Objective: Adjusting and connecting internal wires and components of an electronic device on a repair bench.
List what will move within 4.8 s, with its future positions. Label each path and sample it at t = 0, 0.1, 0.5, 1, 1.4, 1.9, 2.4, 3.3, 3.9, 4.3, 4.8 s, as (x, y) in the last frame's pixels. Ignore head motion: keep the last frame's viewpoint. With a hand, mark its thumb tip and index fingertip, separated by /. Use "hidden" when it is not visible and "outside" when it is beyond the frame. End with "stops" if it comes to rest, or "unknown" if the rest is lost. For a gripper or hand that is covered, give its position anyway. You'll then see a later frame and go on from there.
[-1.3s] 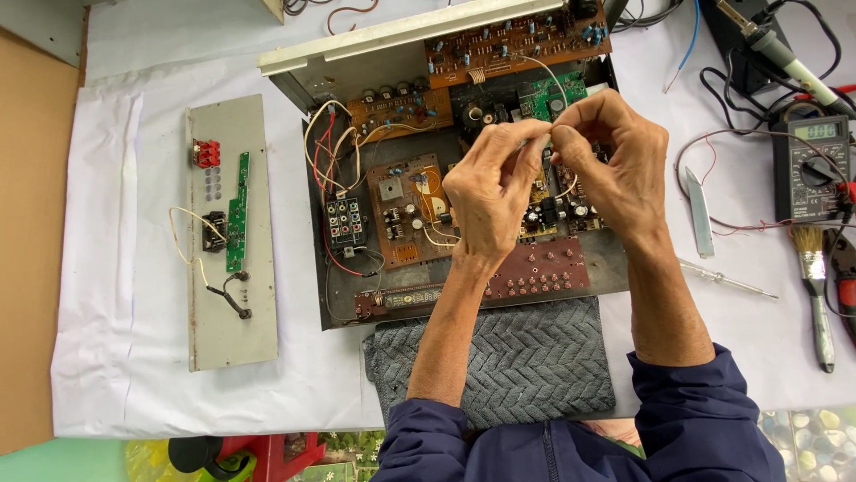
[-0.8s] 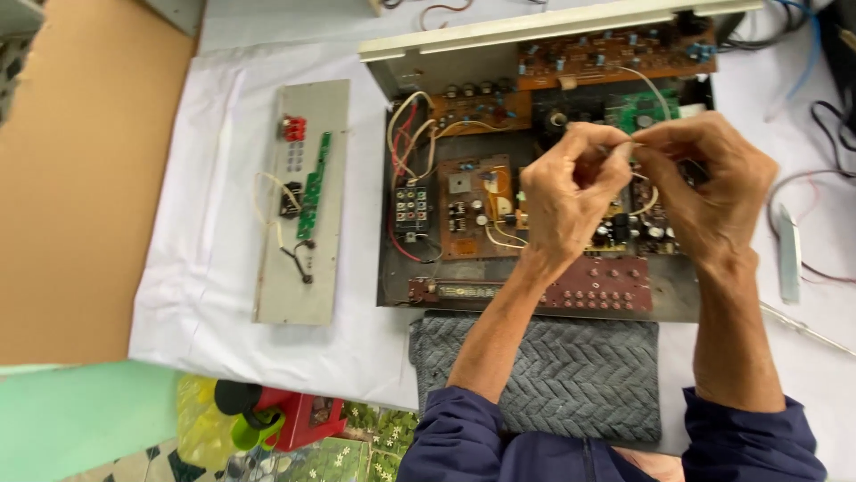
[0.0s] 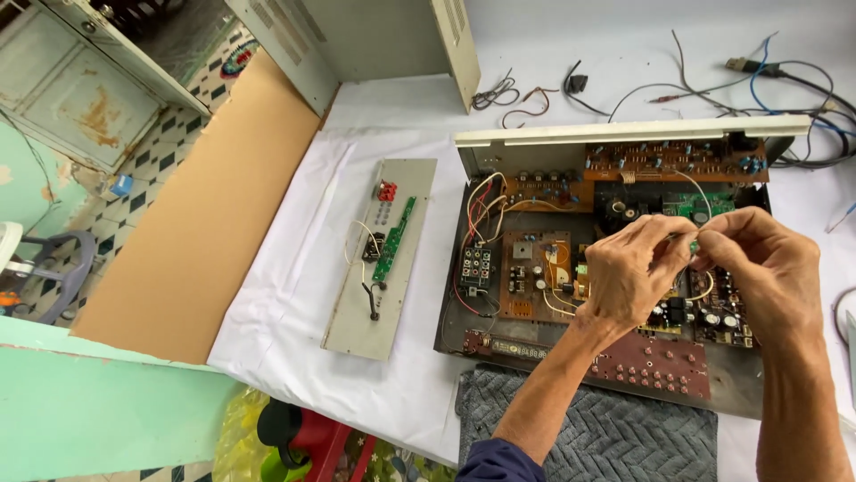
thin white wire: (697, 237) (688, 231) (682, 231) (686, 235) (707, 231) (679, 231) (682, 231) (696, 242) (678, 235) (685, 240) (677, 241)
left hand: (687, 236)/(685, 232) (679, 234)/(678, 232) (674, 238)/(673, 241) (677, 239)/(675, 243) (671, 231)/(687, 230) (665, 231)/(662, 234) (664, 230)/(662, 231) (675, 231)/(678, 231) (670, 230)/(671, 233) (674, 232)/(680, 231) (638, 219)/(642, 216)
right hand: (695, 240)/(699, 239) (689, 240)/(695, 233) (685, 237)/(689, 232) (692, 234)/(697, 234) (682, 236)/(681, 232) (685, 235)/(694, 227) (699, 229)/(706, 227) (717, 221)/(717, 220) (687, 229)/(693, 227) (688, 230)/(692, 234) (751, 213)/(745, 211)

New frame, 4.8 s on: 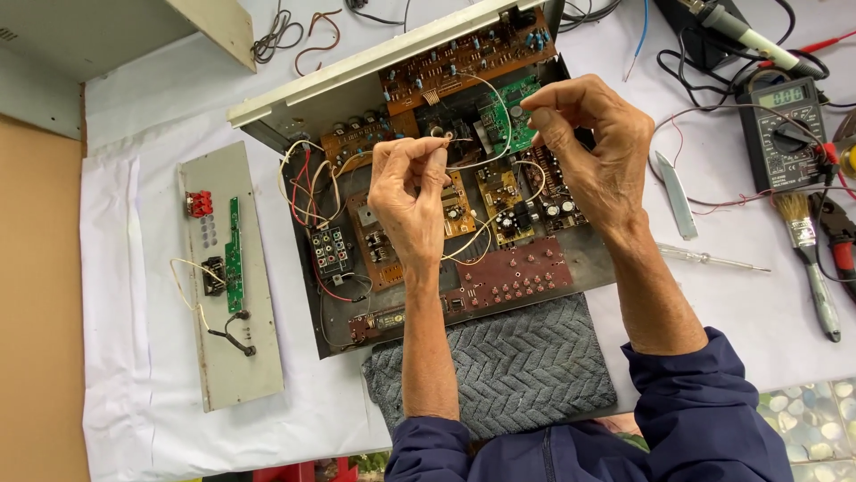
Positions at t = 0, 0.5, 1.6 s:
left hand: (442, 149)/(445, 144) (465, 149)/(469, 147) (473, 152)/(476, 152)
right hand: (536, 106)/(530, 106) (492, 141)/(495, 129) (503, 125)/(506, 127)

